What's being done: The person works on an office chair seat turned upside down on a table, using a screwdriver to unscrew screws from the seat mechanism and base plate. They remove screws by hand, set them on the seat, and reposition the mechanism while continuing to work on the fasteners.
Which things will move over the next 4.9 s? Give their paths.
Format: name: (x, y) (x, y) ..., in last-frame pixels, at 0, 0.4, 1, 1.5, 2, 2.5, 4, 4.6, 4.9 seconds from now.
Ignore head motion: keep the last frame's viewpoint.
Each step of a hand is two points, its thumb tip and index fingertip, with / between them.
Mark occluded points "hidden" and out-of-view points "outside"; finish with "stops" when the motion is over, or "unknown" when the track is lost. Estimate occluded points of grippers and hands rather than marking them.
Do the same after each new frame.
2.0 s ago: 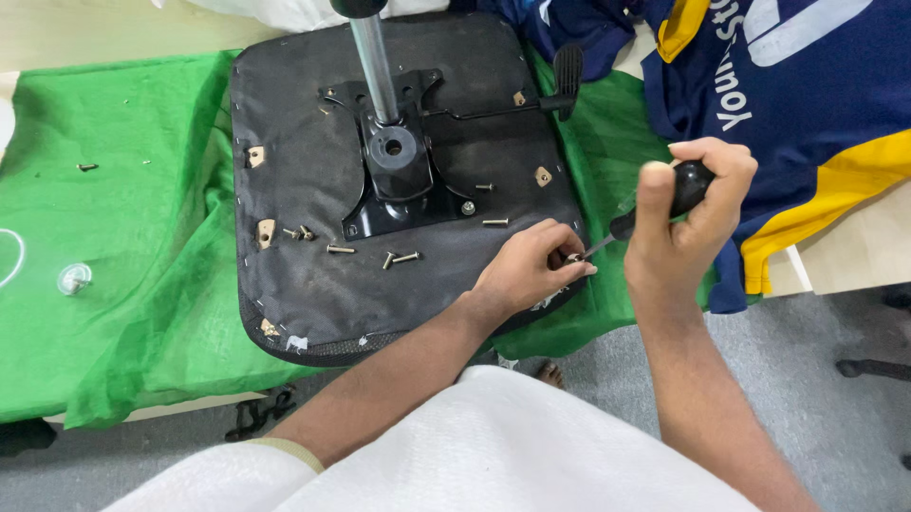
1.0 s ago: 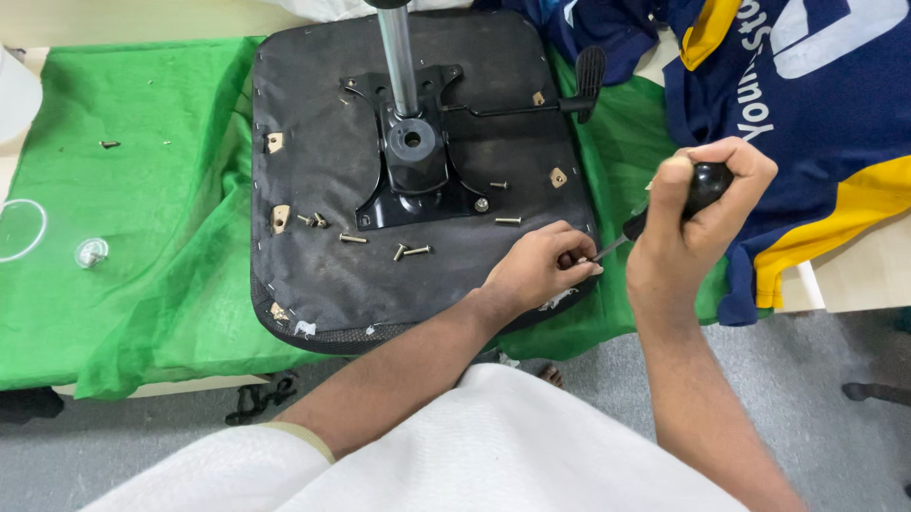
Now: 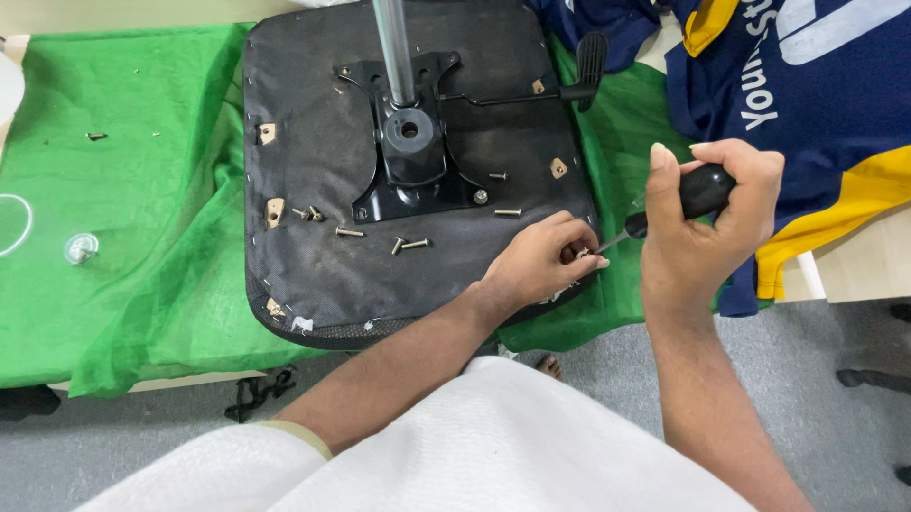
right hand: (661, 146)/(695, 156) (656, 155)/(703, 129) (660, 154)/(700, 141) (649, 159)/(690, 152) (651, 155)/(698, 151) (646, 170)/(717, 129) (696, 169)/(725, 142) (664, 175)/(712, 143) (669, 167)/(711, 142)

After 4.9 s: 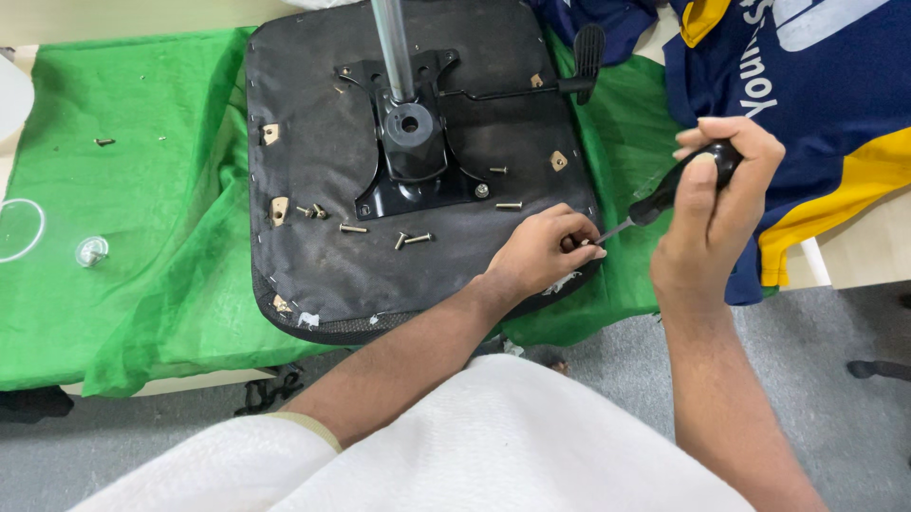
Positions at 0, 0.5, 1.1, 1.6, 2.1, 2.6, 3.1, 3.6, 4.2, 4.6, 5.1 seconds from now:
right hand: (668, 153)/(709, 128) (681, 162)/(700, 131) (682, 165)/(710, 123) (673, 163)/(699, 126) (680, 166)/(713, 129) (670, 157)/(699, 121) (668, 151)/(694, 121) (686, 139)/(705, 107) (666, 154)/(701, 119) (644, 159)/(689, 143) (673, 148)/(694, 116)

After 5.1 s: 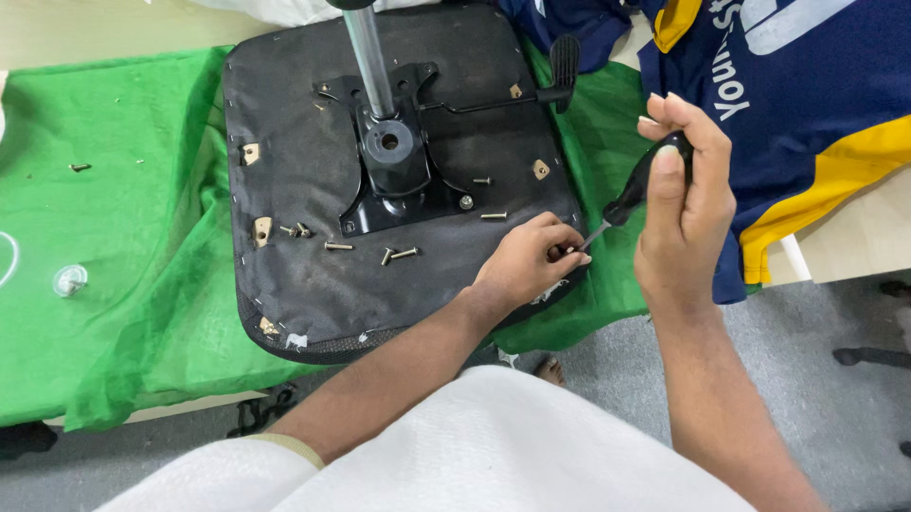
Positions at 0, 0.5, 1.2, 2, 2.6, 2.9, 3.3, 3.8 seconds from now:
left hand: (589, 261)/(580, 248) (586, 261)/(578, 249) (582, 261)/(579, 251) (583, 260)/(580, 250) (583, 260)/(579, 242) (578, 260)/(588, 230) (587, 261)/(583, 247) (588, 261)/(579, 247)
right hand: (649, 155)/(668, 123) (654, 156)/(669, 131) (661, 142)/(671, 106) (644, 149)/(687, 119) (615, 137)/(644, 139) (633, 171)/(661, 134) (643, 160)/(668, 135) (641, 160)/(661, 132)

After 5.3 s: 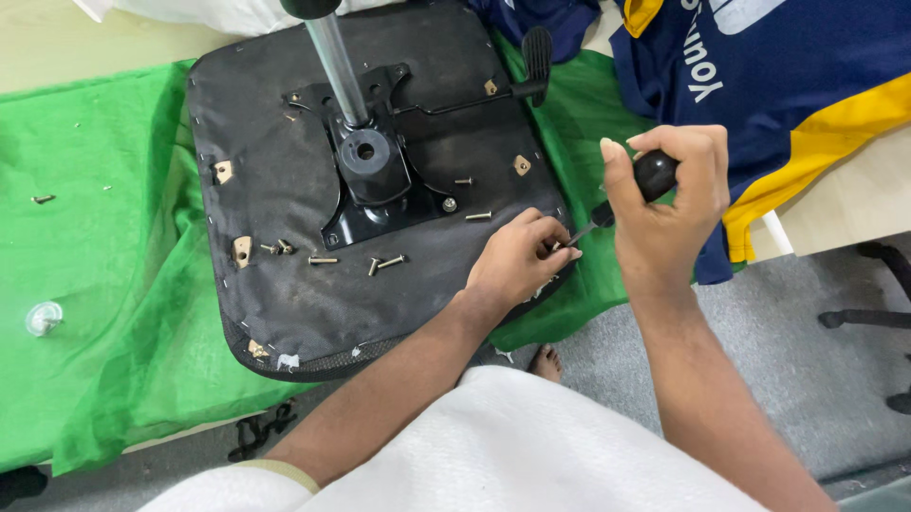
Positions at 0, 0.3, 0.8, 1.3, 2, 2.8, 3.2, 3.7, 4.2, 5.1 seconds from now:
right hand: (610, 149)/(644, 134) (605, 165)/(634, 135) (609, 155)/(637, 141) (596, 147)/(631, 140) (621, 155)/(632, 127) (585, 143)/(628, 130) (601, 151)/(640, 136) (592, 150)/(640, 134) (601, 140)/(646, 127) (604, 136)/(637, 130)

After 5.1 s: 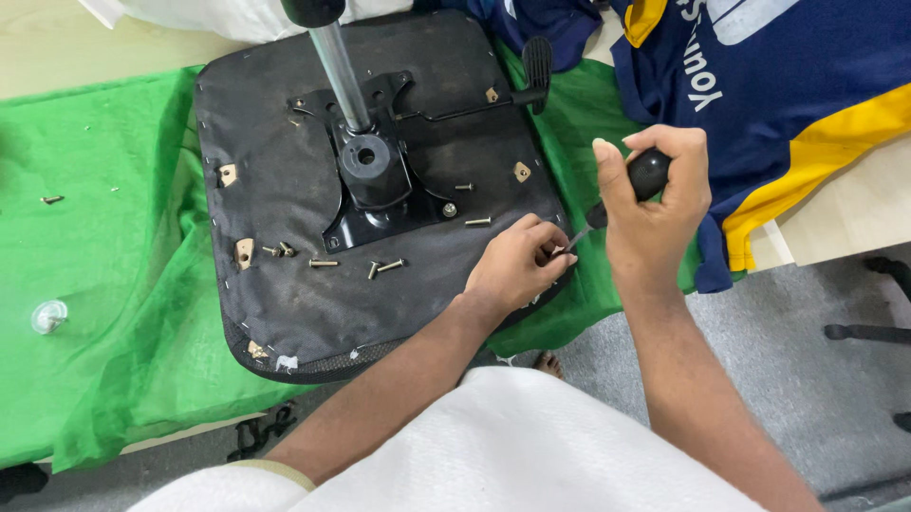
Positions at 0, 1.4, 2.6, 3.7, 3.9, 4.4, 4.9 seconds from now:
right hand: (598, 141)/(631, 135) (592, 156)/(630, 139) (626, 165)/(629, 135) (596, 173)/(627, 139) (599, 157)/(636, 139) (597, 154)/(634, 135) (586, 157)/(608, 138)

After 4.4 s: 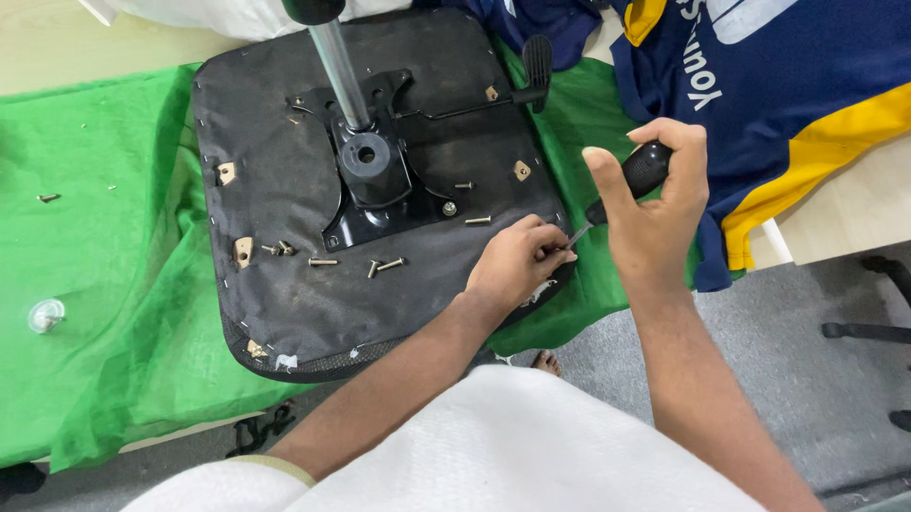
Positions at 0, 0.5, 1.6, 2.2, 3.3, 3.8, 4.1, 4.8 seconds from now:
left hand: (572, 259)/(565, 249) (570, 259)/(572, 235) (579, 244)/(590, 230) (586, 235)/(596, 223) (579, 255)/(587, 245) (578, 265)/(574, 248) (578, 266)/(568, 254) (572, 266)/(565, 253)
right hand: (599, 151)/(635, 133) (588, 154)/(610, 136) (611, 161)/(628, 144) (623, 142)/(632, 172) (687, 120)/(658, 159) (656, 125)/(649, 111) (605, 147)/(661, 115) (598, 172)/(633, 152)

